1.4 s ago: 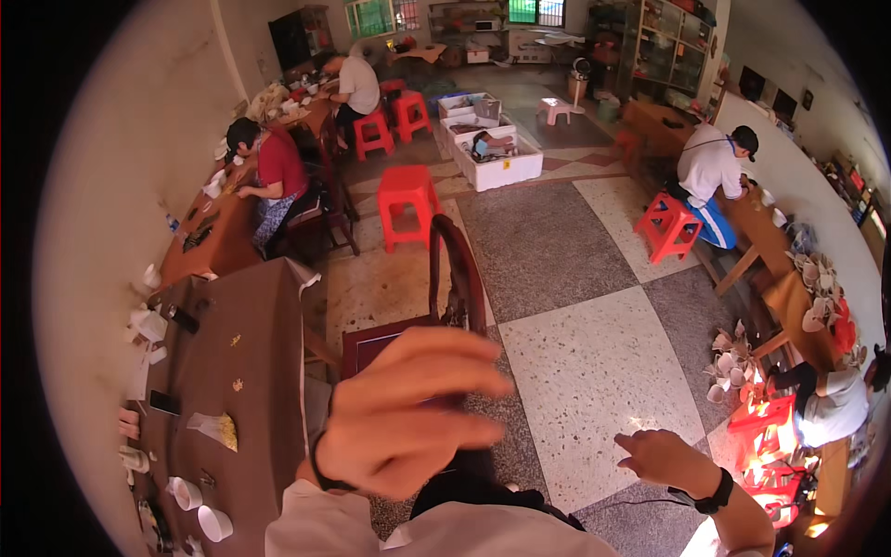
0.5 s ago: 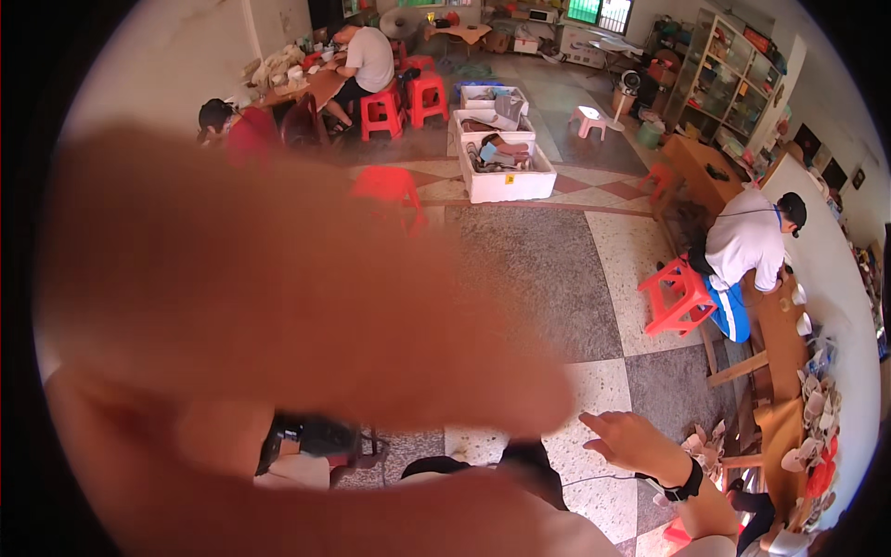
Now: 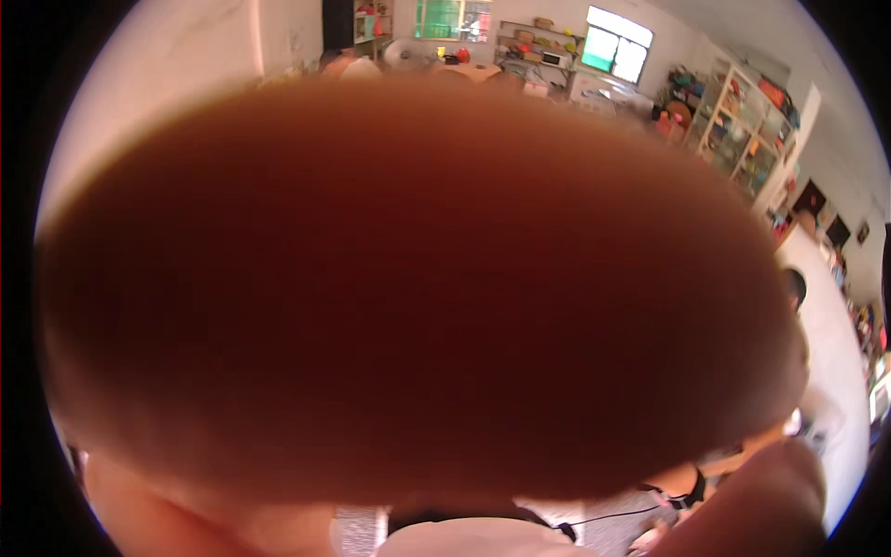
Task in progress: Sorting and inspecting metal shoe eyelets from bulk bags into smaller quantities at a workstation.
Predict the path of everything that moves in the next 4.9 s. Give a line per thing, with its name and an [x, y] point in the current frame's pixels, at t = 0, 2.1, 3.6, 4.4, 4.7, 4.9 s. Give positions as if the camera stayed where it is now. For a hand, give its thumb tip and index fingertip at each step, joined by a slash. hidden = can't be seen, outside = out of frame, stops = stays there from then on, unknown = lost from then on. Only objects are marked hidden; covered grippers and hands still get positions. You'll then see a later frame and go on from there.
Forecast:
large clear plastic bag of black straps: [813, 456] [813, 456] [813, 456] [807, 467] [804, 466] [800, 470]
left hand: [770, 418]/[798, 396] [813, 264]/[810, 268] unknown
right hand: [592, 460]/[590, 433] [617, 480]/[614, 489] [826, 473]/[828, 471] [806, 471]/[812, 462] [802, 474]/[805, 471] [797, 481]/[799, 478]

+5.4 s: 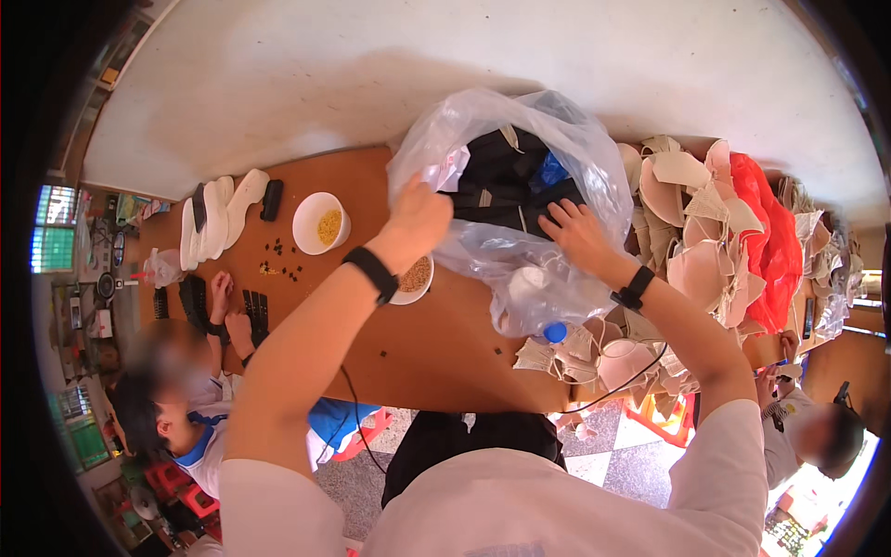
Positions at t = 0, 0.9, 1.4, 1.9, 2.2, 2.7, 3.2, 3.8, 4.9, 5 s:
large clear plastic bag of black straps: [512, 195] [510, 196] [499, 194] [508, 202] [510, 196] [508, 193] [527, 205] [550, 204] [547, 204] [557, 209]
blue plastic bag: [551, 171] [551, 171] [551, 171] [551, 171] [551, 171] [551, 171] [558, 179] [564, 184] [568, 177] [576, 189]
left hand: [443, 214]/[446, 210] [430, 244]/[436, 147] [421, 235]/[426, 142] [429, 235]/[447, 132] [416, 221]/[429, 129] [421, 230]/[469, 125] [479, 277]/[505, 209] [575, 162]/[535, 90] [548, 248]/[548, 241] [555, 240]/[555, 234]
right hand: [562, 237]/[546, 219] [517, 221]/[513, 197] [523, 156]/[511, 120] [573, 150]/[554, 150] [570, 137]/[560, 131] [541, 133]/[519, 111] [572, 161]/[564, 155] [588, 167]/[576, 166] [576, 147]/[566, 124] [610, 162]/[600, 136]

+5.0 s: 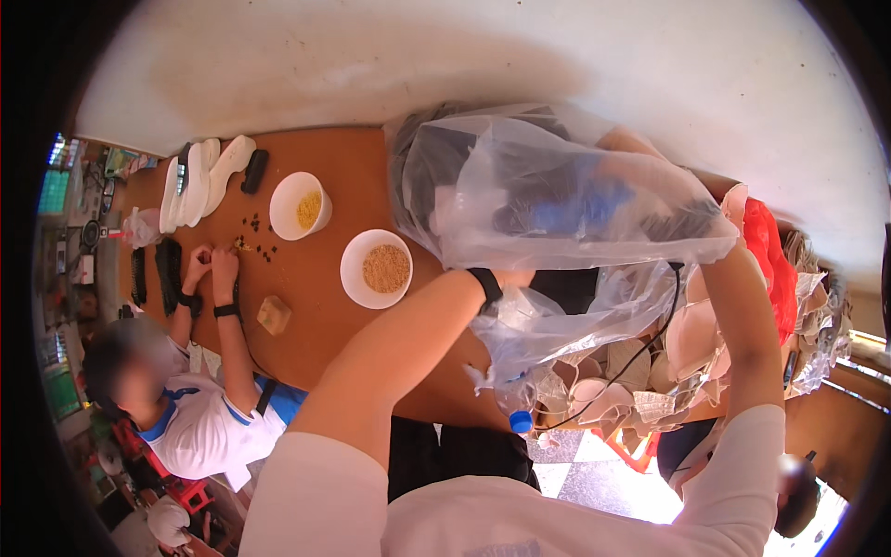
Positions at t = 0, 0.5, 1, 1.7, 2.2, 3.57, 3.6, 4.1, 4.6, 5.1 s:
large clear plastic bag of black straps: [550, 223] [567, 264] [537, 268] stops
blue plastic bag: [578, 212] [589, 204] [585, 281] [540, 327] [580, 383] [477, 521] [445, 514] [400, 388] [410, 371] [391, 362]
water bottle with blue cap: [518, 404] [518, 404] [494, 440] [470, 474] [179, 329] [274, 141] stops
left hand: [542, 255]/[543, 248] [560, 243]/[551, 190] [521, 451]/[540, 444] [475, 500]/[497, 445] [167, 325]/[163, 298] [254, 240]/[232, 208] [258, 272]/[235, 232] [376, 438]/[358, 396] [411, 371]/[418, 354] [355, 327]/[352, 306]
right hand: [619, 181]/[612, 151] [617, 181]/[612, 159] [651, 176]/[633, 169] [591, 252]/[580, 250] [661, 325]/[649, 312] [524, 550]/[549, 529] [488, 523]/[507, 505] [450, 383]/[448, 365] [395, 423]/[387, 411] [415, 381]/[406, 366]

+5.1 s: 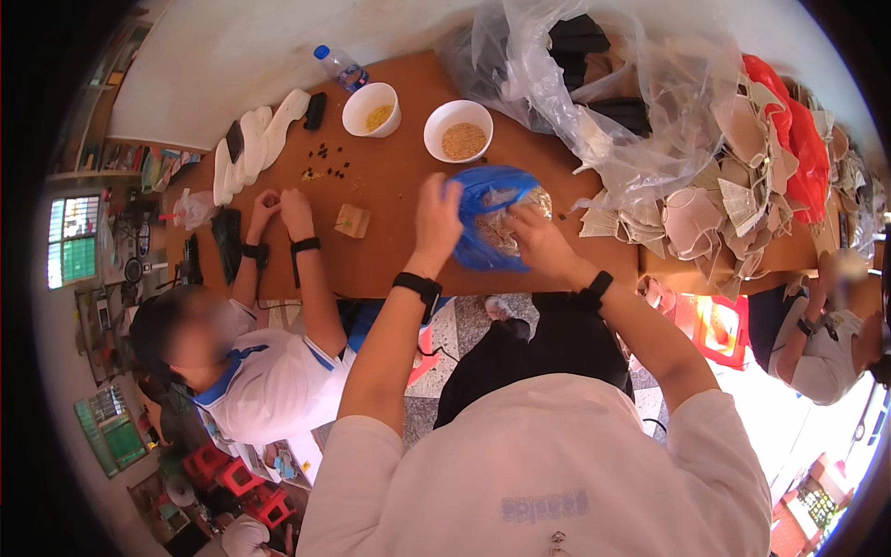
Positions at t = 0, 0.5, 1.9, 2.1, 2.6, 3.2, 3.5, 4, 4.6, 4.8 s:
blue plastic bag: [490, 216] [484, 222] [498, 208] [478, 202] [509, 179] [509, 179] [509, 179] [509, 179] [479, 218] [485, 216]
clear bag of gold eyelets: [530, 209] [547, 212] [548, 216] [545, 221] [533, 240] [507, 240] [509, 237] [515, 233] [568, 258] [568, 259]
clear bag of copper eyelets: [496, 227] [496, 227] [496, 227] [496, 227] [496, 227] [496, 227] [496, 227] [496, 227] [496, 227] [517, 222]
left hand: [446, 201]/[442, 177] [462, 270]/[452, 224] [495, 262]/[485, 223] [500, 255]/[494, 224] [517, 261]/[519, 223] [502, 265]/[492, 227] [510, 266]/[493, 230] [513, 251]/[505, 223] [465, 239]/[448, 206] [485, 246]/[479, 232]
right hand: [515, 244]/[504, 224] [566, 215]/[561, 199] [589, 218]/[577, 206] [596, 225]/[580, 211] [603, 236]/[577, 213] [593, 227]/[565, 201] [591, 219]/[561, 190] [581, 211]/[552, 188] [601, 243]/[588, 238] [599, 245]/[586, 240]

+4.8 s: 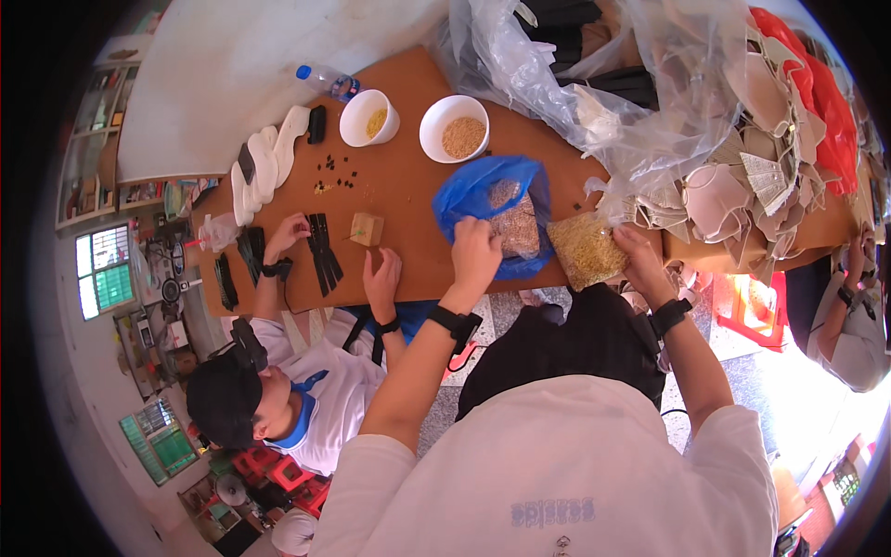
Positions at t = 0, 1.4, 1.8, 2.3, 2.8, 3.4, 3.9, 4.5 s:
blue plastic bag: [494, 212] [484, 246] [487, 244] [497, 242] [494, 243] [500, 240] [505, 239] [468, 280]
clear bag of gold eyelets: [586, 248] [536, 233] [536, 238] [552, 233] [546, 234] [533, 258] [520, 246] [517, 288]
clear bag of copper eyelets: [514, 226] [473, 258] [464, 252] [467, 255] [457, 258] [443, 270] [451, 275] [417, 356]
left hand: [498, 242]/[490, 228] [444, 244]/[454, 233] [455, 241]/[456, 245] [475, 262]/[447, 257] [501, 279]/[457, 249] [505, 289]/[468, 257] [508, 283]/[475, 256] [435, 316]/[457, 287]
right hand: [618, 231]/[604, 225] [557, 210]/[541, 211] [544, 232]/[541, 228] [566, 207]/[560, 211] [555, 216]/[561, 211] [505, 241]/[503, 225] [475, 229]/[481, 224] [459, 281]/[470, 281]

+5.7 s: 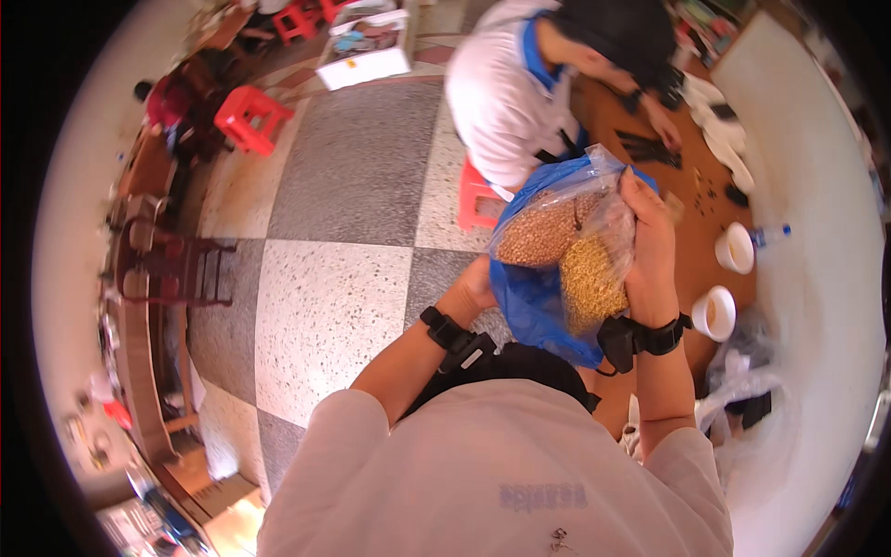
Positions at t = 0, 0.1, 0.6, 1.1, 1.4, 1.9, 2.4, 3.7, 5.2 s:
blue plastic bag: [550, 272] [480, 261] [225, 345] [183, 368] [160, 382] [139, 398] [120, 368] [116, 318] [116, 318]
clear bag of gold eyelets: [593, 276] [526, 262] [234, 317] [173, 350] [153, 367] [132, 387] [116, 359] [117, 308] [105, 279]
clear bag of copper eyelets: [540, 230] [470, 222] [220, 323] [182, 366] [163, 386] [141, 397] [121, 367] [111, 317] [111, 317]
left hand: [516, 239]/[543, 239] [447, 239]/[476, 229] [222, 355]/[230, 321] [202, 379]/[200, 358] [178, 399]/[177, 380] [152, 404]/[150, 389] [129, 372]/[129, 361] [120, 337]/[127, 340] [102, 282]/[107, 276]
right hand: [629, 175]/[608, 174] [542, 142]/[521, 146] [183, 259]/[188, 269] [145, 336]/[149, 343] [134, 362]/[137, 368] [120, 373]/[122, 378] [107, 347]/[109, 351] [116, 299]/[117, 300] [102, 263]/[103, 265]

